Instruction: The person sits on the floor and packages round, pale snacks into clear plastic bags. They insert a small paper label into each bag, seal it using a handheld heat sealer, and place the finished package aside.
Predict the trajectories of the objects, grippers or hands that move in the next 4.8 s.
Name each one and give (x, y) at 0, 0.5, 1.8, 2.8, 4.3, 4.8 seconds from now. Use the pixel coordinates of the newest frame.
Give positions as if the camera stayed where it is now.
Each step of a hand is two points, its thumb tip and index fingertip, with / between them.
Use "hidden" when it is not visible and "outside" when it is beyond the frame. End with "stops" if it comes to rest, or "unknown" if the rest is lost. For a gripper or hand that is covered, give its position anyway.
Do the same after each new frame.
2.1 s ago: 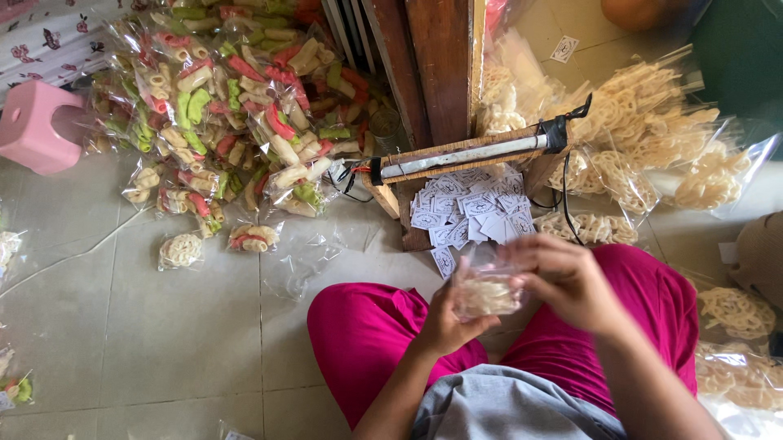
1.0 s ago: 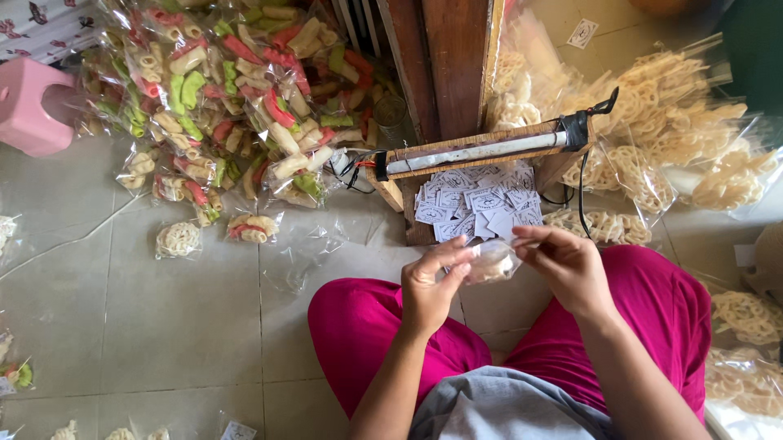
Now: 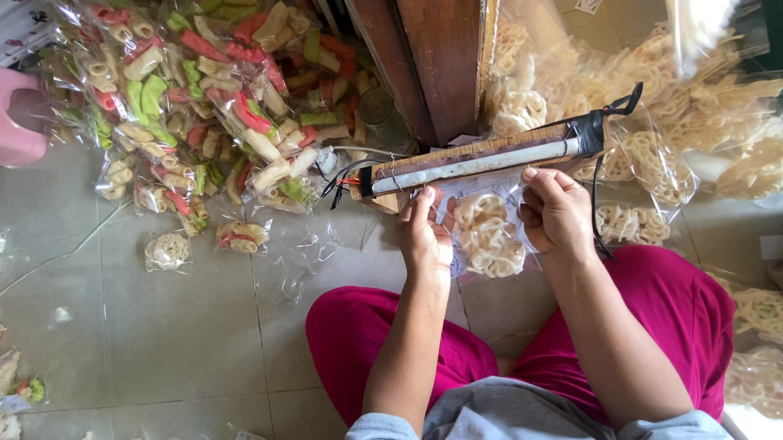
clear bag of pale round snacks: (661, 167) (661, 167) hidden (442, 337) (481, 293) (488, 290)
left hand: (431, 191)/(429, 195) (428, 189)/(428, 190) outside/(83, 438) (472, 383)/(462, 344) (485, 342)/(467, 287) (482, 370)/(477, 301)
right hand: (523, 173)/(527, 176) (522, 169)/(527, 172) (673, 189)/(668, 187) (514, 216)/(513, 229) (507, 305)/(500, 307) (525, 340)/(513, 327)

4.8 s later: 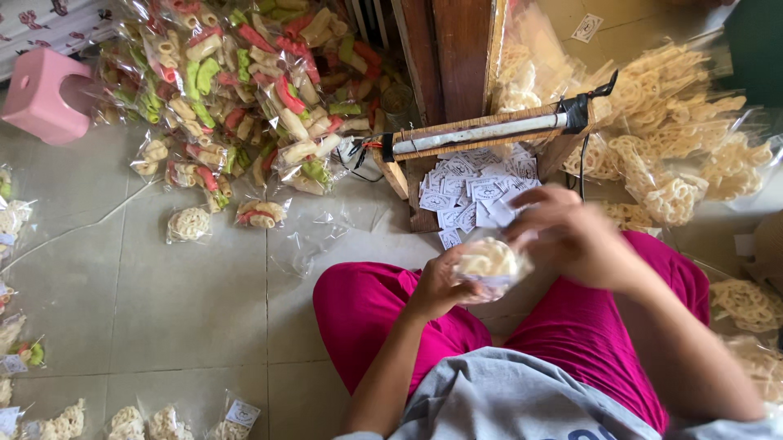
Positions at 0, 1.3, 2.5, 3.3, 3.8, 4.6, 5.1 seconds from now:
clear bag of pale round snacks: (488, 265) (487, 223) (492, 202) (498, 207) (154, 330) hidden hidden
clear bag of pale round snacks: (669, 193) (669, 193) (669, 193) (669, 193) (669, 193) (477, 326) (452, 287)
small white paper label: (499, 214) hidden (491, 190) hidden hidden hidden hidden
left hand: (481, 299)/(479, 252) (462, 234)/(462, 230) (444, 160)/(443, 163) (476, 213)/(475, 220) (192, 305)/(168, 286) (466, 345)/(479, 290) (451, 295)/(441, 251)
right hand: (520, 254)/(510, 248) (523, 228)/(521, 222) (525, 143)/(527, 148) (503, 211)/(501, 197) (642, 196)/(715, 162) (515, 215)/(495, 206) (505, 229)/(494, 214)

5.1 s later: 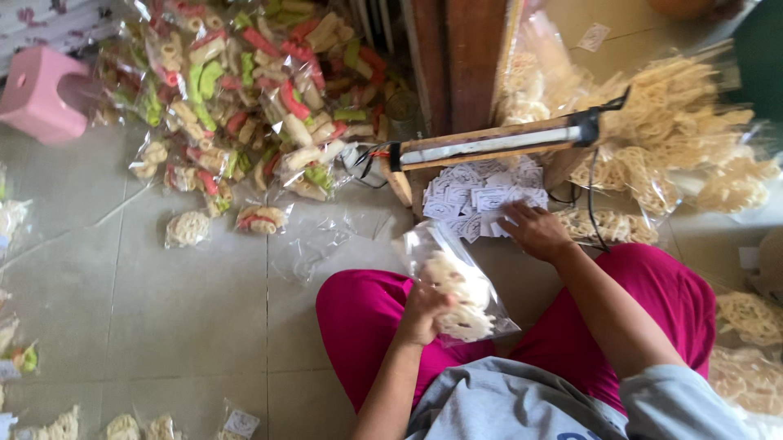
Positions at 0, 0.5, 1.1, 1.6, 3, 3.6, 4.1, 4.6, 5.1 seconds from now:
clear bag of pale round snacks: (455, 291) (444, 281) (488, 251) (490, 274) (497, 250) (492, 219) (491, 215) (484, 232) (138, 314)
small white paper label: hidden hidden hidden hidden (497, 227) (492, 184) (490, 181) (485, 229) hidden
left hand: (457, 300)/(446, 256) (459, 289)/(440, 253) (485, 271)/(475, 219) (499, 302)/(471, 233) (461, 204)/(459, 202) (448, 162)/(446, 165) (446, 159)/(447, 163) (452, 208)/(455, 215) (264, 291)/(231, 271)
right hand: (509, 234)/(498, 218) (503, 217)/(505, 216) (519, 266)/(514, 267) (504, 252)/(500, 246) (522, 190)/(529, 195) (528, 148)/(531, 152) (528, 145)/(531, 151) (552, 182)/(545, 185) (625, 201)/(613, 203)

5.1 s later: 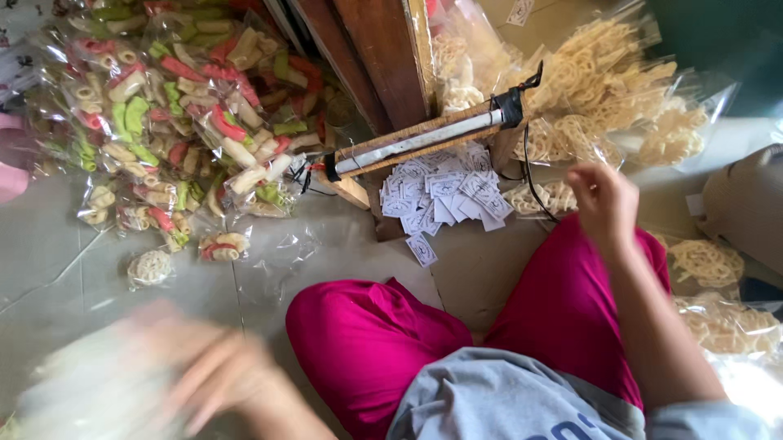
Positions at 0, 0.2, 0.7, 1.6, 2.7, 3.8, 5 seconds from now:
clear bag of pale round snacks: (92, 385) (62, 411) outside stops
clear bag of pale round snacks: (542, 198) (549, 201) (598, 233) (414, 329) (414, 276) (434, 290) (448, 249)
left hand: (209, 345)/(172, 330) (150, 415)/(160, 382) (457, 339)/(444, 265) (396, 375)/(407, 294) (440, 311)/(378, 264) (454, 330)/(389, 263) (423, 256)/(417, 252)
right hand: (566, 185)/(556, 188) (528, 232)/(524, 183) (637, 222)/(635, 201) (474, 197)/(477, 179) (484, 183)/(472, 179) (477, 278)/(466, 248) (478, 233)/(477, 231)

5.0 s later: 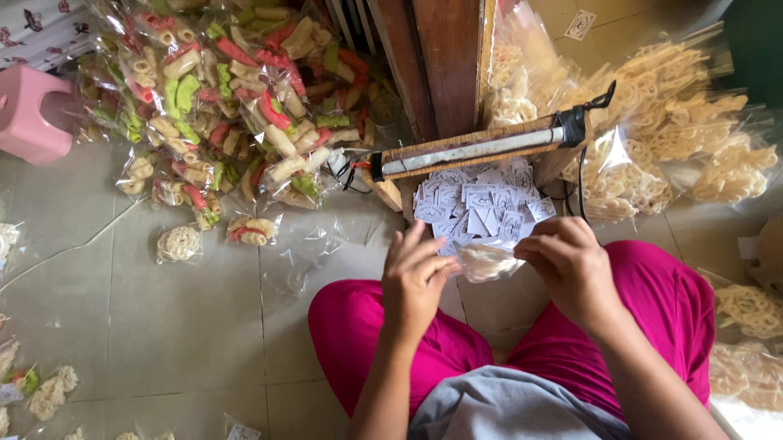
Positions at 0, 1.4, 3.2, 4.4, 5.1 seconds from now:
clear bag of pale round snacks: (487, 260) (480, 210) hidden hidden hidden
clear bag of pale round snacks: (626, 189) (626, 189) (629, 189) (471, 327) (502, 324)
left hand: (460, 265)/(455, 260) (434, 172)/(432, 175) (176, 394)/(178, 375) (480, 353)/(433, 280) (503, 341)/(473, 294)
right hand: (520, 249)/(519, 247) (515, 155)/(519, 158) (611, 167)/(628, 153) (536, 226)/(549, 208) (529, 310)/(518, 295)

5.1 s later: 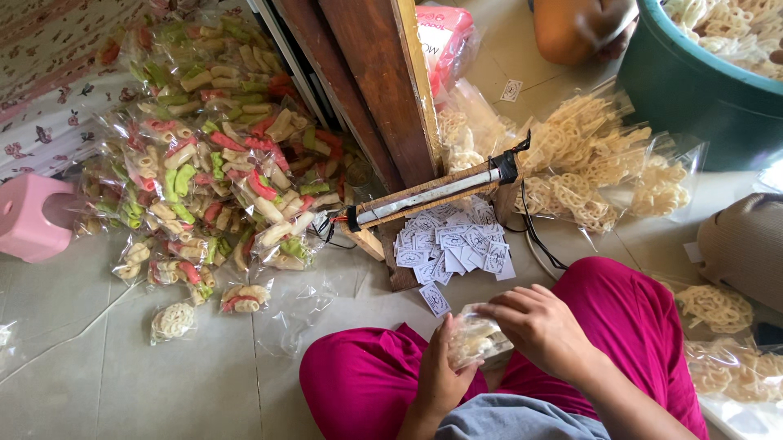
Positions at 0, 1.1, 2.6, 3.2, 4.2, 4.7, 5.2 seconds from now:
small white paper label: hidden (493, 290) (483, 348) stops
left hand: (483, 361)/(448, 317) (482, 368)/(459, 299) (492, 385)/(474, 310) (493, 379)/(473, 310) (493, 375)/(473, 310) stops
right hand: (491, 319)/(479, 306) (520, 352)/(506, 305) (497, 357)/(499, 356) stops

